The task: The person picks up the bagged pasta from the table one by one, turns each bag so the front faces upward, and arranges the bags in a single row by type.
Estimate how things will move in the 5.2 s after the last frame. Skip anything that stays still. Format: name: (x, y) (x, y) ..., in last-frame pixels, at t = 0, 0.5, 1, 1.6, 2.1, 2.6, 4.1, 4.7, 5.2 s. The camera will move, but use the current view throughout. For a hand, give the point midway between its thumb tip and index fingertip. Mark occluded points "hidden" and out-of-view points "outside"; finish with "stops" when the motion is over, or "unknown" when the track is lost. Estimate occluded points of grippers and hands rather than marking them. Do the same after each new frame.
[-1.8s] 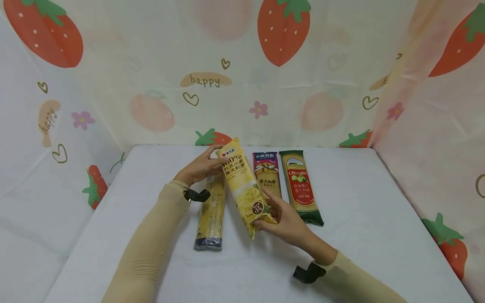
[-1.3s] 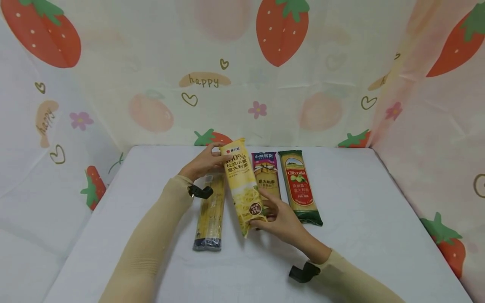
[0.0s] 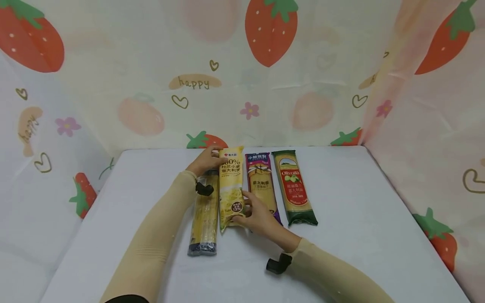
left hand: (224, 153) (224, 154) (221, 154) (221, 155) (216, 161) (212, 168) (208, 175) (204, 178) (205, 173)
right hand: (234, 200) (232, 201) (230, 200) (230, 201) (231, 202) (218, 213) (203, 233) (203, 238) (208, 233)

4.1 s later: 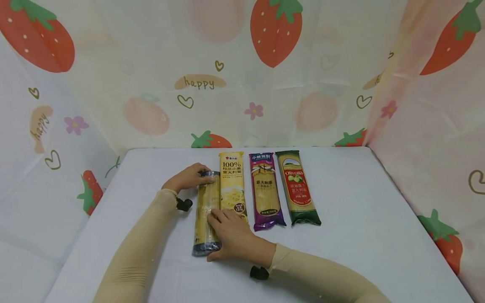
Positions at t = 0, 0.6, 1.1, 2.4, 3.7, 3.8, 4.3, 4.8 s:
clear spaghetti bag with dark blue ends: (208, 212) (207, 217) (210, 212) (223, 198) (222, 195) stops
left hand: (212, 174) (208, 178) (209, 172) (211, 162) (212, 158) (212, 158) (208, 155) (203, 156)
right hand: (206, 232) (207, 237) (211, 231) (230, 215) (230, 210) stops

